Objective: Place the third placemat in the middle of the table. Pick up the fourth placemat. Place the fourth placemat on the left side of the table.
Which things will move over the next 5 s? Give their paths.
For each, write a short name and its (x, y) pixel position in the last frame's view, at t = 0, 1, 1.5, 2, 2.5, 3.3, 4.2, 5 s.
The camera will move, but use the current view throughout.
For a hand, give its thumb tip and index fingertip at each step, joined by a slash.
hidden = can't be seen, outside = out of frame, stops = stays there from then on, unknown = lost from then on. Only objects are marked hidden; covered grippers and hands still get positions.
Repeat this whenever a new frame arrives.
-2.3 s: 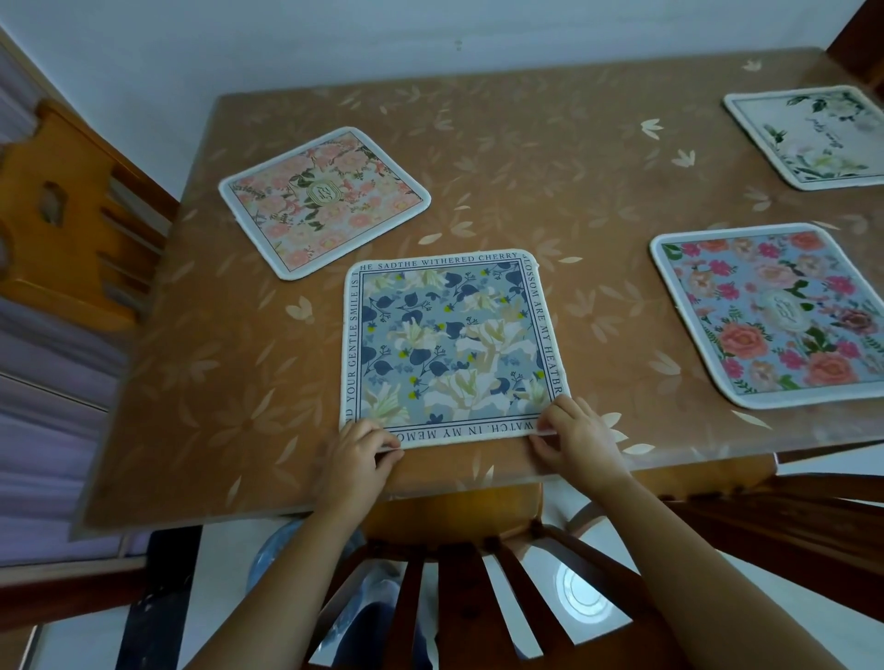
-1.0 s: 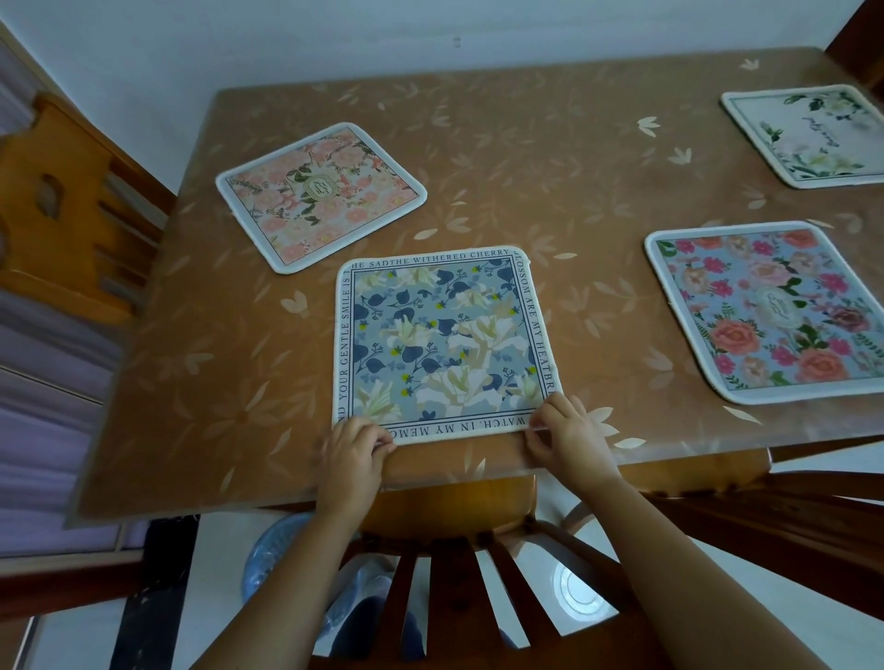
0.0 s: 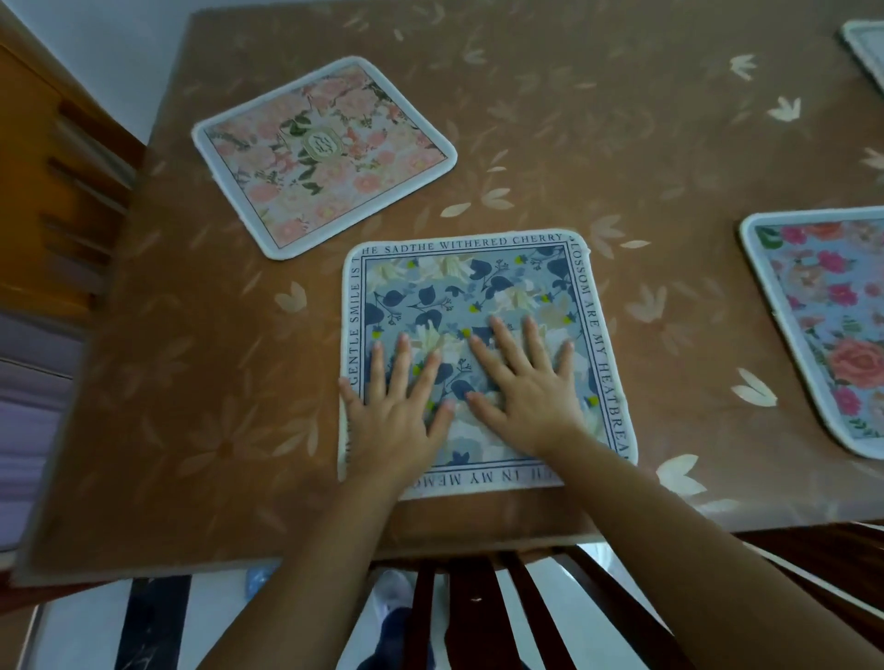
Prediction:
left hand: (450, 397)/(432, 347) (431, 411)/(407, 355) (345, 503)/(348, 438) outside outside outside (85, 105)/(117, 84) (194, 147)/(227, 137)
right hand: (467, 390)/(478, 330) (481, 394)/(511, 339) (413, 491)/(427, 431) outside outside outside (86, 155)/(108, 121) (190, 159)/(219, 147)

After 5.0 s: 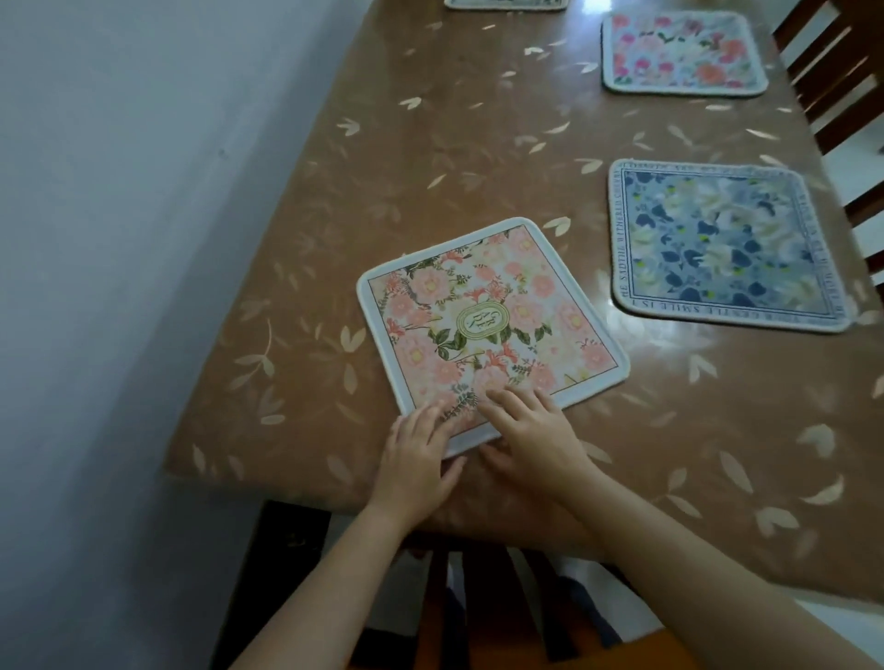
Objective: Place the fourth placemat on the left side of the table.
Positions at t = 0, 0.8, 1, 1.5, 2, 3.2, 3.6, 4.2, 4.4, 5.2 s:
peach-pink floral placemat: (486, 326) (483, 322) (482, 323) (482, 323) (490, 339) (442, 350) (440, 355) (450, 358) (450, 358) (474, 365)
left hand: (463, 452)/(458, 411) (428, 441)/(436, 428) (430, 439)/(436, 431) (434, 436)/(443, 425) (452, 455)/(459, 444) (415, 452)/(417, 450) (412, 465)/(412, 454) (393, 464)/(395, 459) (398, 467)/(398, 462) (421, 474)/(418, 470)
right hand: (490, 451)/(488, 411) (464, 449)/(461, 436) (462, 446)/(461, 439) (473, 444)/(472, 429) (522, 466)/(520, 457) (532, 461)/(528, 459) (504, 480)/(511, 471) (517, 493)/(518, 493) (524, 494)/(527, 481) (555, 494)/(557, 490)

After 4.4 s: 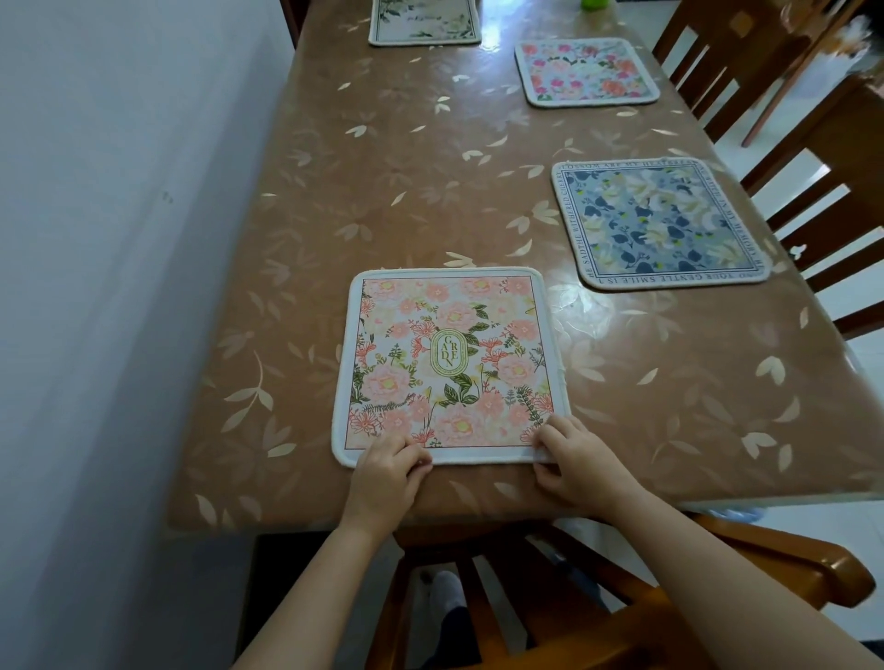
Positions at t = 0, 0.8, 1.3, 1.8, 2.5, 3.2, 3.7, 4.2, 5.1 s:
peach-pink floral placemat: (449, 356) (473, 359) (473, 359) (469, 357) (466, 361) (457, 358) stops
left hand: (424, 468)/(424, 463) (448, 470)/(445, 466) (430, 473)/(424, 470) (418, 474)/(413, 470) (408, 481)/(396, 476) (439, 460)/(410, 407) (447, 364)/(436, 325) (445, 336)/(422, 301) (489, 432)/(465, 399)
right hand: (548, 467)/(549, 453) (576, 461)/(577, 456) (577, 465)/(574, 460) (575, 465)/(573, 460) (574, 469)/(571, 466) (524, 458)/(531, 398) (471, 359)/(477, 311) (485, 325)/(502, 287) (510, 430)/(519, 386)

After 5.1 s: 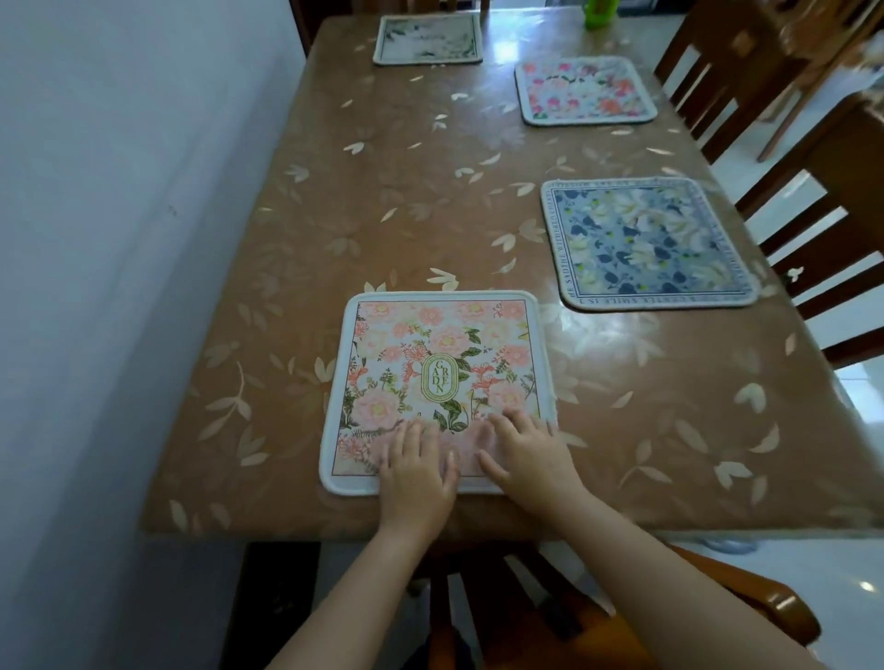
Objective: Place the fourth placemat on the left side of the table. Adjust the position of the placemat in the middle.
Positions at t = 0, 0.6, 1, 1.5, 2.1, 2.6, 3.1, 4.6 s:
left hand: (454, 450)/(434, 416) (646, 406)/(615, 362) (745, 404)/(715, 355) outside/(872, 341) outside outside outside (713, 206)/(688, 215)
right hand: (475, 449)/(489, 404) (691, 391)/(678, 343) (783, 409)/(779, 356) outside outside outside outside (714, 191)/(685, 185)

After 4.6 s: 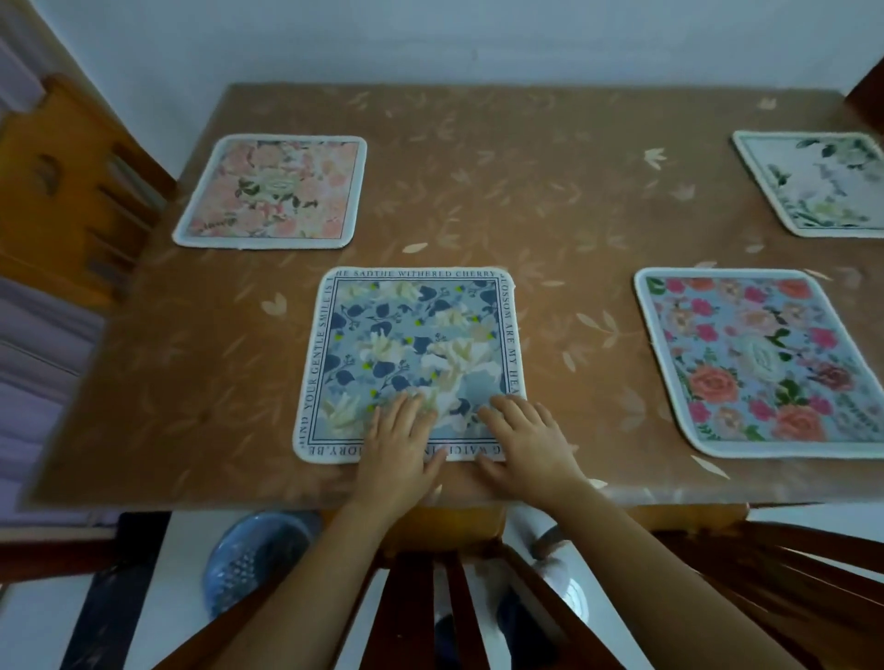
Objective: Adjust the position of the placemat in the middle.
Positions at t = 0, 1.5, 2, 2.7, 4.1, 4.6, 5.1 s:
blue floral placemat with lettered border: (413, 356) (413, 357) (437, 356) stops
left hand: (446, 442)/(432, 405) (390, 464)/(391, 452) (418, 460)/(417, 452) (416, 457)/(415, 454) (419, 464)/(410, 462) (418, 465)/(408, 461) (441, 418)/(425, 376)
right hand: (478, 456)/(484, 410) (506, 460)/(505, 451) (533, 462)/(536, 454) (536, 471)/(531, 460) (527, 469)/(532, 458) (525, 473)/(530, 460) (463, 445)/(474, 390)

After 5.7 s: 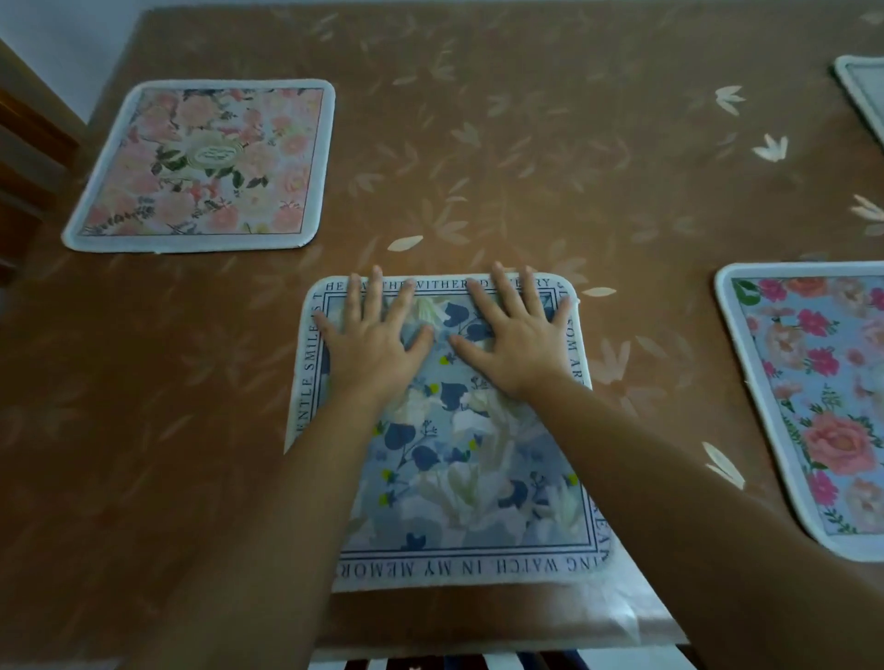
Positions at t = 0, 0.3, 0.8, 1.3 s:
left hand: (429, 320)/(404, 274) (412, 336)/(384, 289) (445, 486)/(411, 419) (472, 553)/(438, 480)
right hand: (453, 333)/(473, 274) (475, 360)/(500, 300) (481, 506)/(506, 422) (518, 544)/(532, 474)

